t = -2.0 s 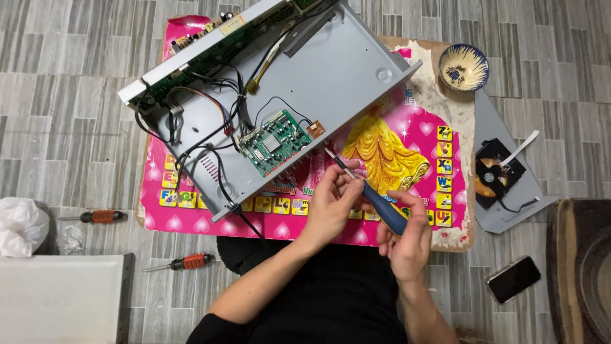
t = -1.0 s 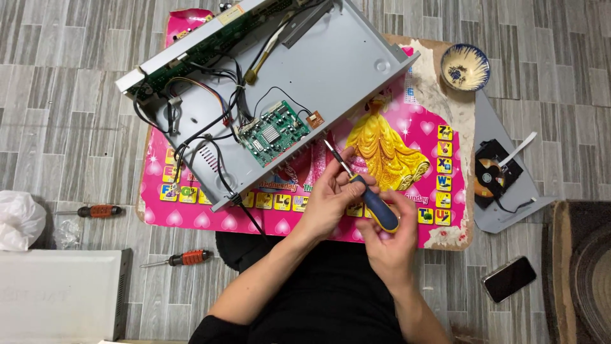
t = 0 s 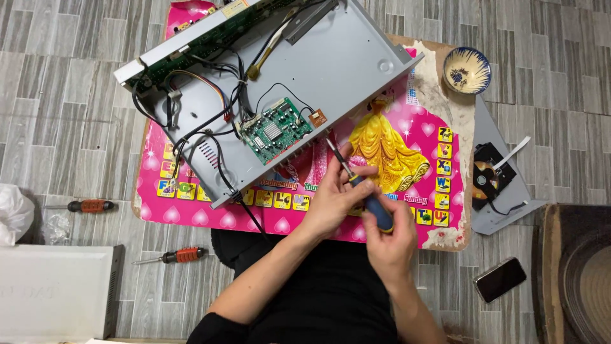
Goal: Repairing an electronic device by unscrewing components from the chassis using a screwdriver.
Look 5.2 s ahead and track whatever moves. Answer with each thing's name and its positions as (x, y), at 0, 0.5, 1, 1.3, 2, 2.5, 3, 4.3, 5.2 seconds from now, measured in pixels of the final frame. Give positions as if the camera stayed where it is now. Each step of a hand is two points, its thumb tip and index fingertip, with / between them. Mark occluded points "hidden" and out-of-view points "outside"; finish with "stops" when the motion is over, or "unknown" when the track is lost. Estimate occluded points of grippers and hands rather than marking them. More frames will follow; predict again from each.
left hand: (367, 186)/(350, 146) (363, 186)/(353, 146) (366, 186)/(345, 145) (367, 186)/(343, 146) (367, 184)/(342, 143) (360, 185)/(338, 141) (359, 181)/(325, 140) (363, 186)/(321, 140) (364, 187)/(319, 141)
right hand: (366, 216)/(381, 201) (382, 213)/(392, 193) (353, 219)/(393, 189) (371, 207)/(386, 191) (368, 207)/(390, 193) (370, 202)/(382, 190) (370, 205)/(384, 189) (376, 200)/(381, 191) (380, 206)/(384, 193)

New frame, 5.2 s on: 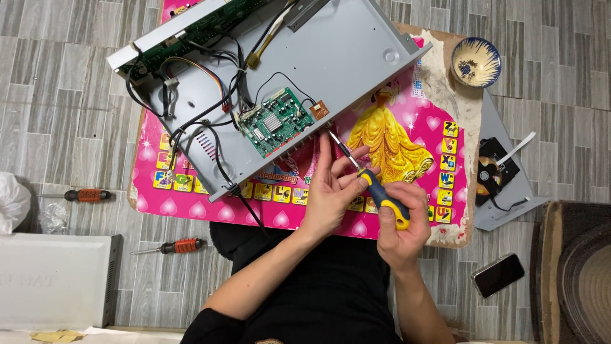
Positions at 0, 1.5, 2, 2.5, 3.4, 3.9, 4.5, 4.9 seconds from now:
blue and yellow screwdriver: (373, 186) (364, 183) (362, 187) (393, 195) (494, 128) (499, 126) stops
left hand: (367, 184)/(320, 135) (353, 183)/(311, 138) (353, 179)/(315, 135) (389, 191)/(357, 130) (499, 116)/(473, 62) (506, 111)/(475, 59) (479, 91)/(476, 40) (469, 91)/(491, 50)
right hand: (382, 205)/(387, 191) (366, 206)/(378, 186) (362, 210)/(371, 192) (389, 219)/(405, 204) (493, 150)/(510, 135) (510, 148)/(516, 136) (506, 149)/(513, 138) (505, 151)/(512, 140)

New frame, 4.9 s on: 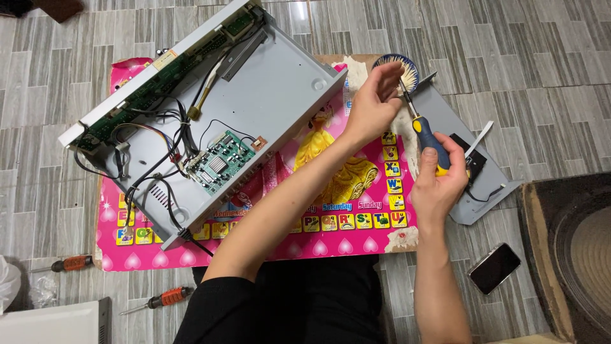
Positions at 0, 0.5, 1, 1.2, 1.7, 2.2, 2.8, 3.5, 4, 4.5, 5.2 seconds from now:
blue and yellow screwdriver: (421, 129) (425, 128) (427, 127) (426, 127) (427, 127) (431, 129) (333, 184) (317, 190) (319, 183) (320, 191) (316, 191)
left hand: (394, 103)/(400, 65) (389, 105)/(405, 68) (403, 98)/(409, 64) (399, 95)/(405, 65) (409, 94)/(415, 67) (394, 99)/(394, 64) (313, 192)/(294, 158) (312, 200)/(283, 164) (314, 199)/(284, 162) (317, 192)/(283, 162) (311, 193)/(288, 158)
right hand: (429, 150)/(434, 139) (432, 151)/(438, 138) (435, 150)/(440, 138) (434, 150)/(440, 137) (434, 149)/(440, 137) (438, 152)/(444, 139) (349, 201)/(350, 183) (325, 208)/(322, 188) (328, 202)/(326, 182) (343, 214)/(350, 181) (337, 221)/(337, 198)

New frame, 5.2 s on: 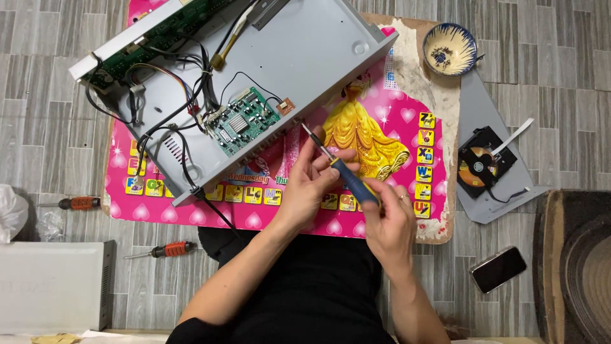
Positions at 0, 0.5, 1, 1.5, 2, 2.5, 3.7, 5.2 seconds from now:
blue and yellow screwdriver: (343, 170) (345, 172) (348, 170) (341, 172) (340, 174) (335, 167) (347, 177) (328, 180)
left hand: (338, 172)/(316, 129) (341, 172)/(317, 129) (343, 167)/(319, 130) (342, 164)/(312, 126) (338, 168)/(313, 129) (338, 173)/(320, 128) (284, 139)/(287, 103) (284, 130)/(292, 118)
right hand: (365, 207)/(364, 180) (354, 218)/(375, 171) (337, 201)/(372, 173) (342, 197)/(359, 176) (344, 191)/(354, 170) (336, 169)/(336, 149) (300, 136)/(307, 132) (301, 138)/(302, 137)

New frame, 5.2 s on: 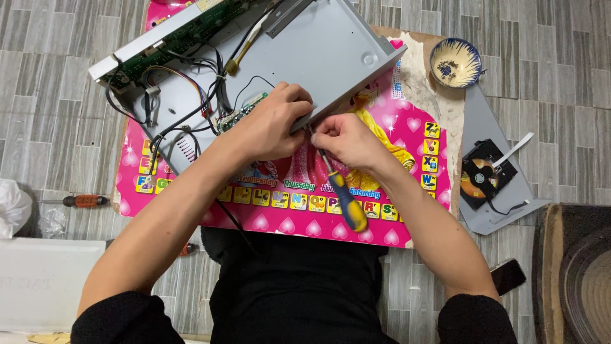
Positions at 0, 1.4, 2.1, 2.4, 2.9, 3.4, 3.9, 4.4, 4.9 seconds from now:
blue and yellow screwdriver: (338, 183) (337, 184) (347, 180) (333, 185) (340, 182) (354, 183) (333, 177) (332, 178) (355, 173)
left hand: (298, 133)/(306, 122) (300, 133)/(308, 118) (299, 133)/(310, 118) (297, 134)/(312, 116) (298, 135)/(310, 118) (297, 135)/(311, 111) (299, 135)/(313, 108) (298, 133)/(312, 106) (301, 132)/(305, 109)
right hand: (313, 142)/(314, 141) (319, 133)/(314, 137) (307, 142)/(315, 143) (316, 147)/(316, 144) (314, 147)/(313, 146) (313, 131)/(315, 136) (312, 126)/(316, 131) (312, 128)/(313, 130) (332, 126)/(332, 127)

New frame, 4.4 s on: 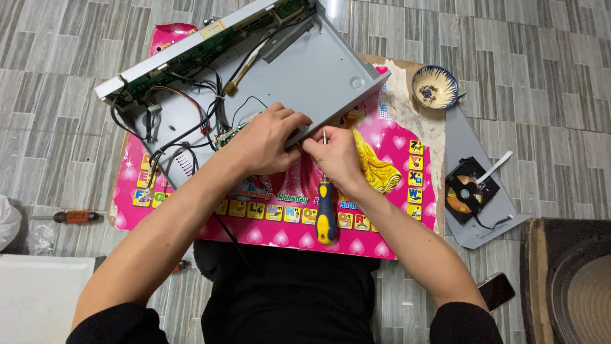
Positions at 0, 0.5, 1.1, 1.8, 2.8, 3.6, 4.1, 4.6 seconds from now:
blue and yellow screwdriver: (326, 192) (346, 187) (415, 143) (361, 185) stops
small brown circuit board with jacks: hidden hidden (291, 131) (310, 70) (352, 87) (339, 70) (360, 18) (312, 78)
left hand: (293, 150)/(305, 125) (296, 149)/(299, 128) (283, 127)/(300, 115) (301, 63)/(303, 46) (367, 65)/(373, 51) (330, 56)/(329, 46) (357, 5)/outside (309, 81)/(308, 54)
right hand: (306, 146)/(307, 148) (325, 143)/(324, 145) (436, 86)/(436, 88) (329, 138)/(341, 127) (342, 135)/(353, 124) (345, 131)/(357, 128) (339, 135)/(352, 132) (339, 136)/(350, 133)

